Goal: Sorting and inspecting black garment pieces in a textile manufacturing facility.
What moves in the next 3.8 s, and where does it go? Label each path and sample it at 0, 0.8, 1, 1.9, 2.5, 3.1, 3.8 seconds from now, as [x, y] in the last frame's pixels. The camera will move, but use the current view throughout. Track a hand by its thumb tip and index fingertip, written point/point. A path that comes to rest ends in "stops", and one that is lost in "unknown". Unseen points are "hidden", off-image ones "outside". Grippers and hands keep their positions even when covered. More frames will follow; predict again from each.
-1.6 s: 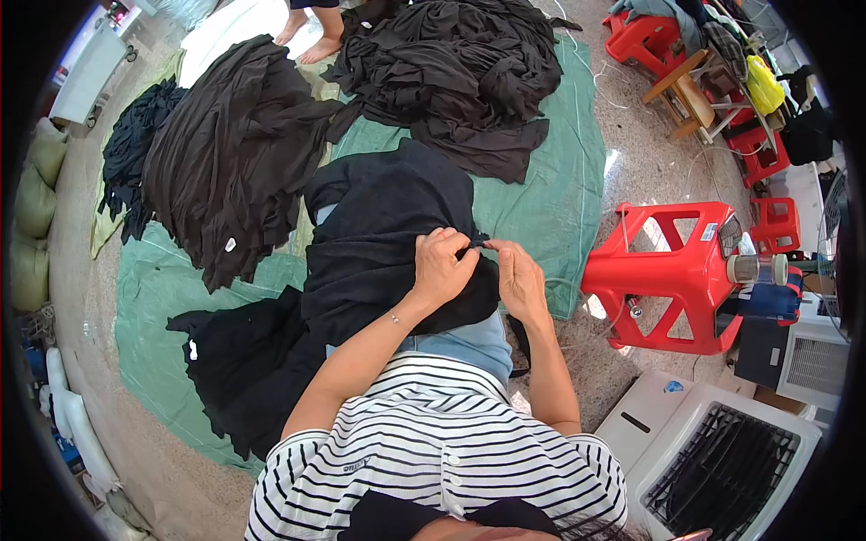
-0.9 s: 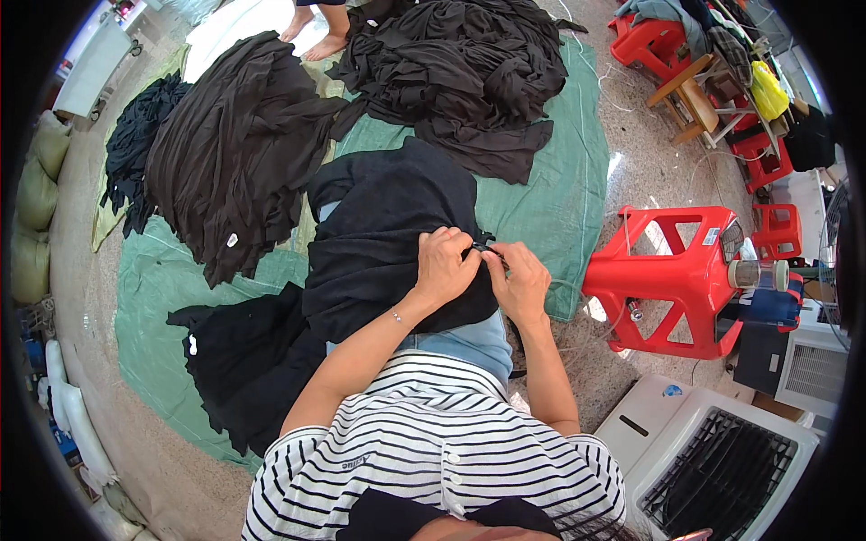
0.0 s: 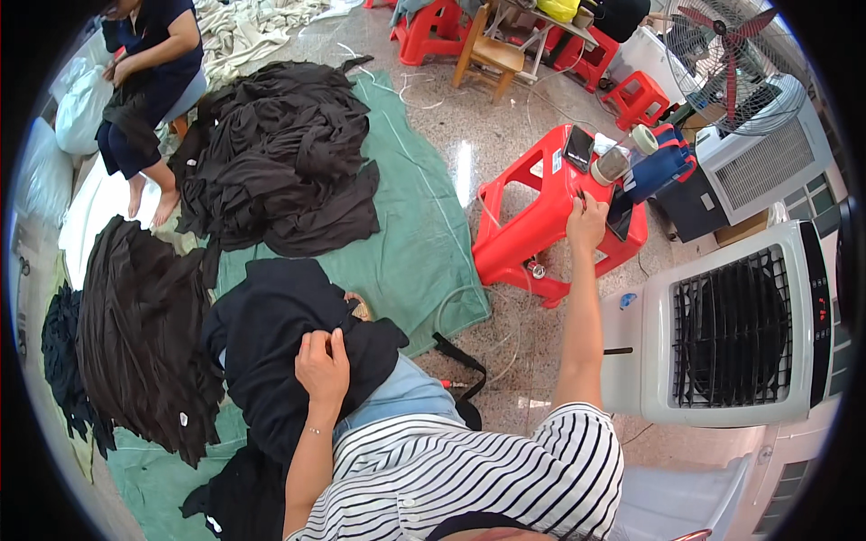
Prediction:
black garment: [291, 338] [289, 344] [280, 348] [274, 343] [280, 353] stops
left hand: [339, 335]/[332, 346] [346, 344]/[336, 345] [338, 337]/[323, 331] [314, 342]/[317, 343] [321, 350]/[316, 351] [322, 367]/[330, 371] [344, 389]/[343, 383]
right hand: [581, 199]/[590, 193] [351, 307]/[333, 300] [349, 284]/[334, 281] [331, 370]/[343, 356] [342, 399]/[339, 389] [339, 378]/[334, 370] [352, 381]/[346, 376]

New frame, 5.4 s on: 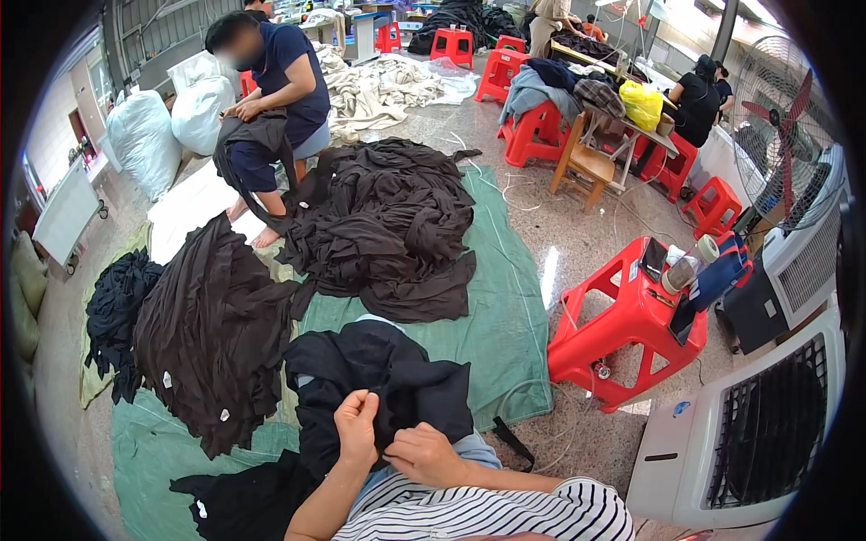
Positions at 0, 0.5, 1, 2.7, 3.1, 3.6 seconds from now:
left hand: [373, 393]/[378, 399] [393, 406]/[397, 410] [401, 416]/[401, 420] [400, 429]/[401, 434] [392, 420]/[407, 429] [381, 404]/[381, 413]
right hand: [389, 459]/[394, 455] [407, 440]/[412, 432] [411, 431]/[414, 421] [407, 422]/[406, 424] [401, 434]/[402, 433] [398, 459]/[408, 453]

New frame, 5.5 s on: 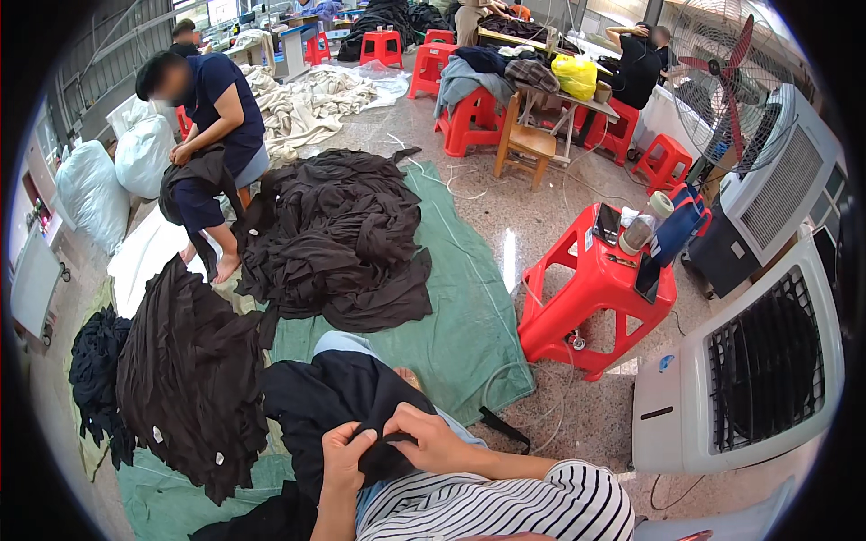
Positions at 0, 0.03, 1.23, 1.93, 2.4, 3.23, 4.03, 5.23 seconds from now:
black garment: [341, 410] [341, 409] [340, 413] [337, 408] [341, 411] [437, 393] [402, 440] hidden
left hand: [374, 428]/[374, 433] [372, 430]/[372, 434] [369, 442]/[370, 449] [374, 446]/[376, 448] [361, 454]/[349, 435] [389, 418]/[363, 384] [360, 464]/[366, 437] [94, 335]/[90, 331]
right hand: [394, 449]/[388, 437] [396, 445]/[389, 432] [383, 453]/[377, 441] [384, 444]/[381, 437] [382, 434]/[389, 442] [615, 294]/[596, 301] [428, 293]/[402, 261] [435, 383]/[428, 369]

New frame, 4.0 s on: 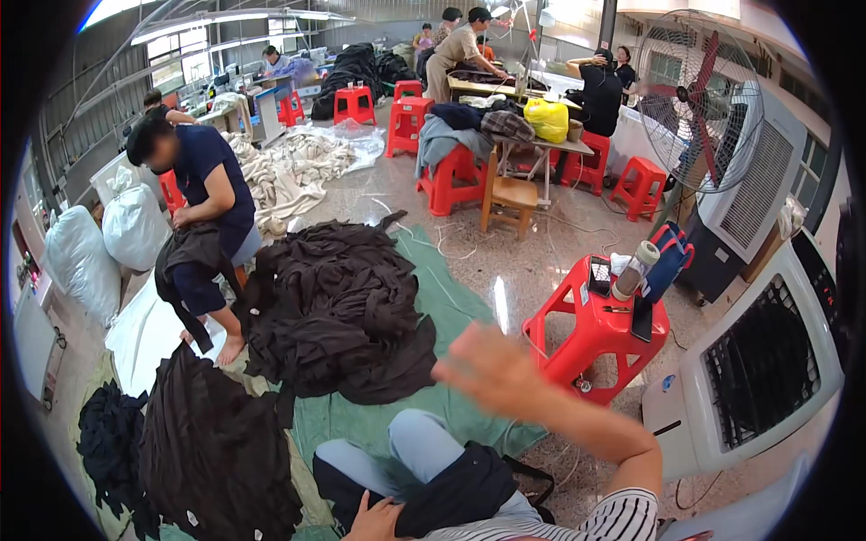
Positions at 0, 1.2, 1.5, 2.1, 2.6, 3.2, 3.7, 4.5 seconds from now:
left hand: [405, 525]/[406, 501] [121, 434]/[115, 429] [395, 489]/[367, 471] [431, 507]/[424, 503] stops
right hand: [459, 383]/[439, 367] [462, 444]/[453, 433] [439, 482]/[426, 461] [435, 486]/[421, 466] [439, 456]/[423, 442] [606, 153]/[620, 119] [612, 168]/[617, 132] [585, 180]/[572, 152]

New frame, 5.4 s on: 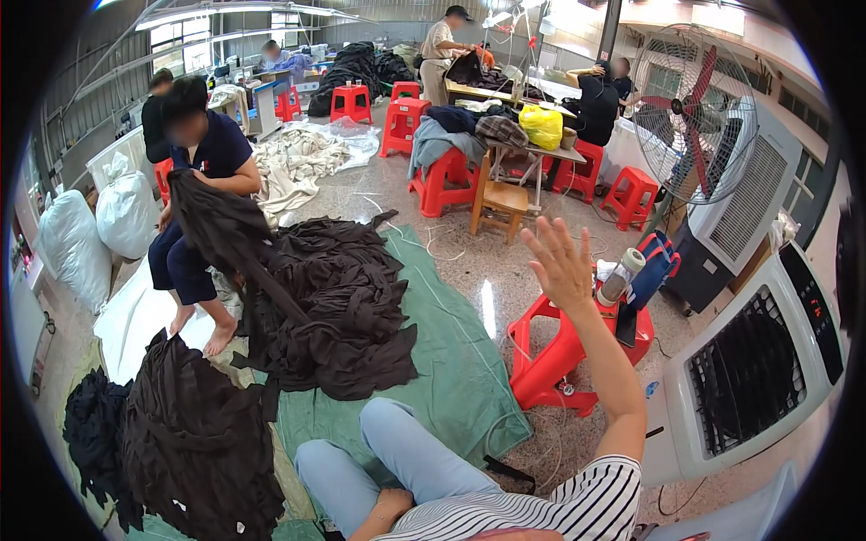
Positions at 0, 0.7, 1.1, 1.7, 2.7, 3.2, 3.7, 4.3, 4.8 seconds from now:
right hand: [533, 263]/[525, 230] [554, 272]/[576, 245] [709, 188]/[768, 212] [401, 473]/[382, 452] stops

